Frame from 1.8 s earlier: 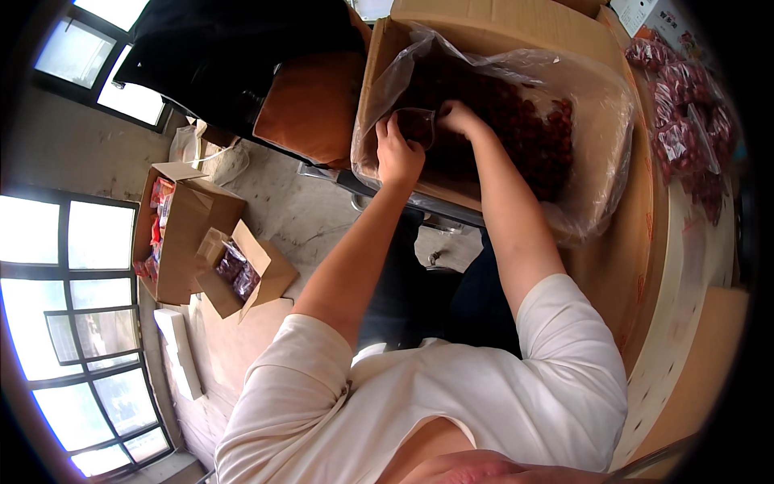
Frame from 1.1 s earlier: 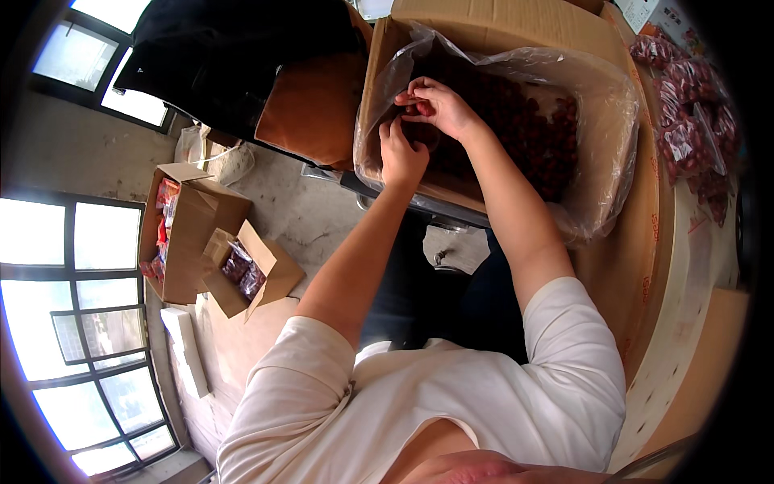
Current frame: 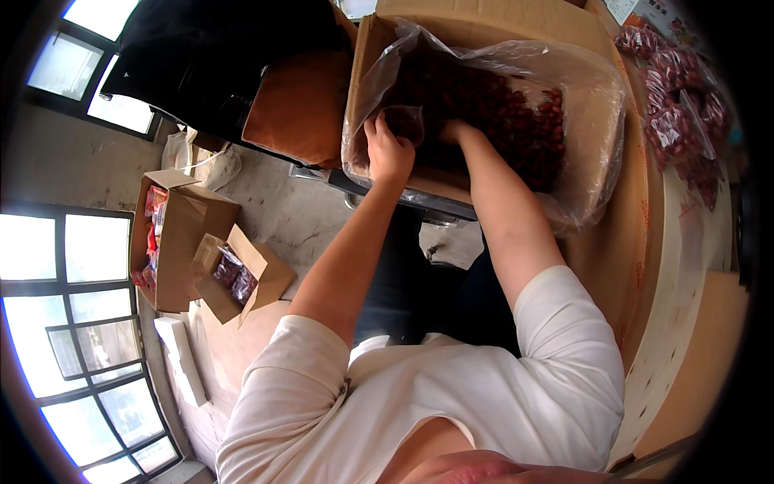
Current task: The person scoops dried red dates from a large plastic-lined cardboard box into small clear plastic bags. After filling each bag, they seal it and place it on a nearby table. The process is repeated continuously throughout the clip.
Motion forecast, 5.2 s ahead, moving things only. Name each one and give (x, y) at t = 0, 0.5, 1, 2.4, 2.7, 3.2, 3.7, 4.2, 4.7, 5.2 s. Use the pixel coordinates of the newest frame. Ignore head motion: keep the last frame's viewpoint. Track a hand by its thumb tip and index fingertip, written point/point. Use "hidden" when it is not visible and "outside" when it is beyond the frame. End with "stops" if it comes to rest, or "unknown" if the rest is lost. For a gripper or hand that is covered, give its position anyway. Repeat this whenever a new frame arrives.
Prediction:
left hand: (396, 138)/(382, 111) (409, 134)/(397, 107) (403, 137)/(390, 111) (411, 143)/(399, 115) (410, 145)/(396, 114) (407, 143)/(395, 114) stops
right hand: (435, 137)/(438, 129) (483, 113)/(493, 100) (464, 122)/(481, 95) (433, 87)/(436, 60) (413, 76)/(421, 58) (407, 92)/(408, 67) (420, 107)/(421, 88) (458, 97)/(463, 73) (467, 125)/(472, 107) (411, 86)/(410, 70)

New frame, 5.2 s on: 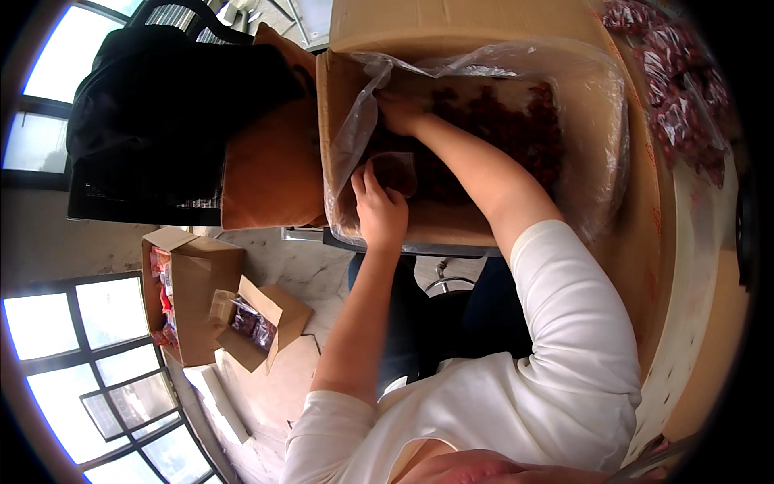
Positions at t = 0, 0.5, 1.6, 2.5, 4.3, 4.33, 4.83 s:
right hand: (380, 115)/(375, 98) (372, 109)/(369, 102) (479, 95)/(486, 76) (520, 96)/(530, 80) (523, 84)/(534, 86) (522, 85)/(534, 87) (486, 100)/(490, 85)

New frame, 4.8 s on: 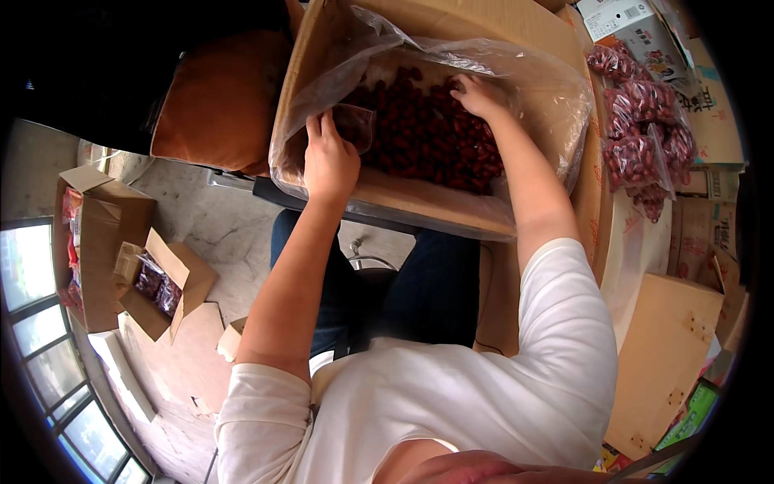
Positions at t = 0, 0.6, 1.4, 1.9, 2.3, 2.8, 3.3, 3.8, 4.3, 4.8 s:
handful of dried red dates: hidden hidden hidden hidden hidden hidden (384, 147) (394, 82) (352, 96) (352, 107)
left hand: (336, 141)/(325, 108) (337, 138)/(326, 107) (336, 138)/(335, 102) (333, 139)/(325, 105) (333, 141)/(326, 107) (332, 138)/(322, 105) (336, 140)/(329, 105) (346, 140)/(337, 97) (346, 133)/(330, 98) (350, 131)/(333, 95)
right hand: (448, 90)/(455, 79) (398, 135)/(411, 110) (372, 160)/(385, 121) (374, 169)/(385, 124) (374, 171)/(381, 129) (375, 168)/(382, 131) (379, 165)/(384, 127) (387, 72)/(390, 66) (344, 89)/(352, 76) (364, 82)/(344, 83)

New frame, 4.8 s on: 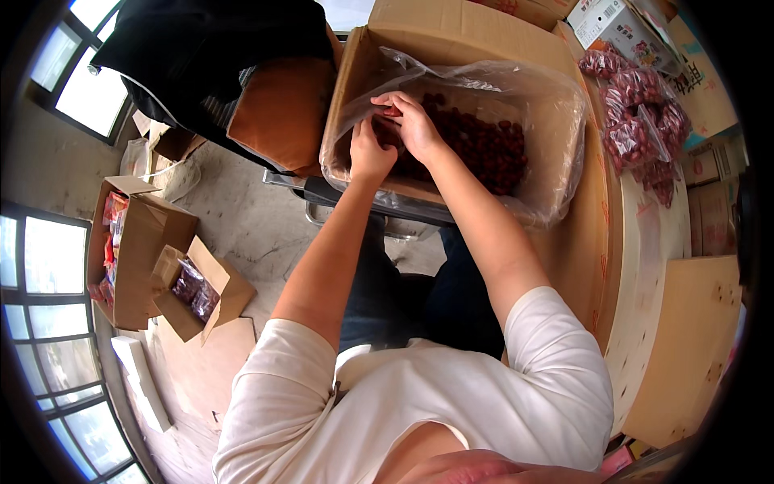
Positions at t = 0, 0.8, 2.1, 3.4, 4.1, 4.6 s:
handful of dried red dates: hidden hidden hidden (421, 147) (388, 109) hidden
right hand: (397, 97)/(381, 99) (423, 97)/(422, 102) (396, 171)/(397, 154) (416, 158)/(412, 146) (386, 96)/(388, 92) (403, 90)/(394, 104)

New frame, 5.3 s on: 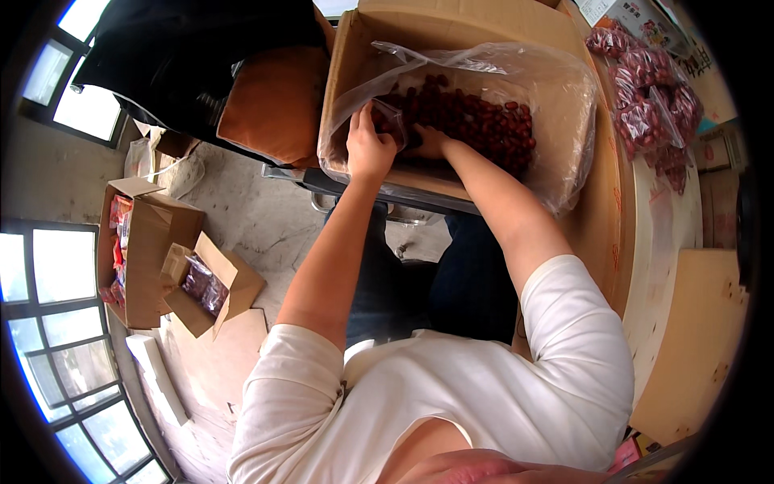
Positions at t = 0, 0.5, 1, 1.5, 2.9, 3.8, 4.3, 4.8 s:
handful of dried red dates: hidden hidden hidden hidden (438, 145) (386, 93) (381, 105) (383, 112)
right hand: (403, 158)/(409, 127) (423, 162)/(422, 130) (430, 157)/(452, 123) (422, 161)/(431, 142) (432, 160)/(429, 150) (373, 101)/(377, 86) (371, 97)/(373, 84) (387, 74)/(378, 79)

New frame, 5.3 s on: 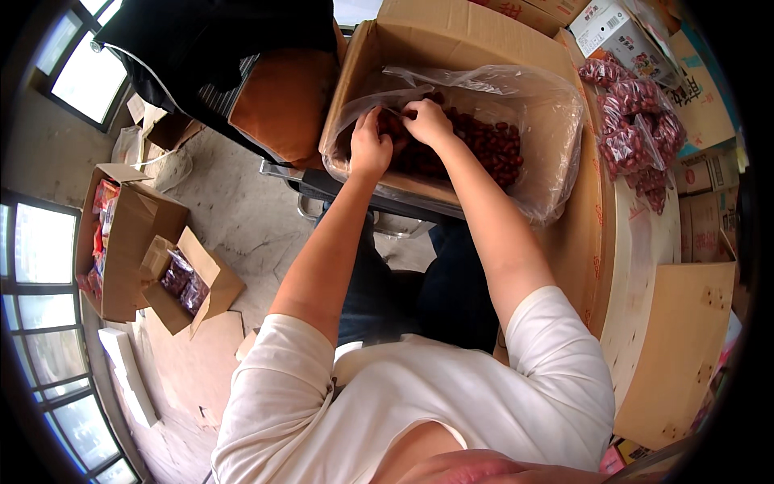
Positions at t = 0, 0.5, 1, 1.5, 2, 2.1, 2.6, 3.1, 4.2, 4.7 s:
small clear plastic zip bag: (393, 129) (402, 134) (410, 130) (408, 134) (416, 132) (418, 132) (414, 133) (411, 130) (410, 133) (416, 137)
left hand: (380, 135)/(379, 106) (382, 135)/(391, 109) (381, 124)/(382, 104) (383, 128)/(383, 108) (390, 128)/(387, 116) (392, 129)/(387, 123) (395, 123)/(391, 128) (393, 121)/(388, 127) (389, 123)/(386, 128) (392, 131)/(383, 126)
right hand: (404, 121)/(405, 115) (416, 121)/(417, 121) (435, 112)/(441, 116) (433, 109)/(437, 113) (439, 107)/(437, 107) (441, 109)/(439, 109) (435, 113)/(433, 117) (429, 116)/(430, 120) (433, 113)/(432, 117) (442, 114)/(437, 118)

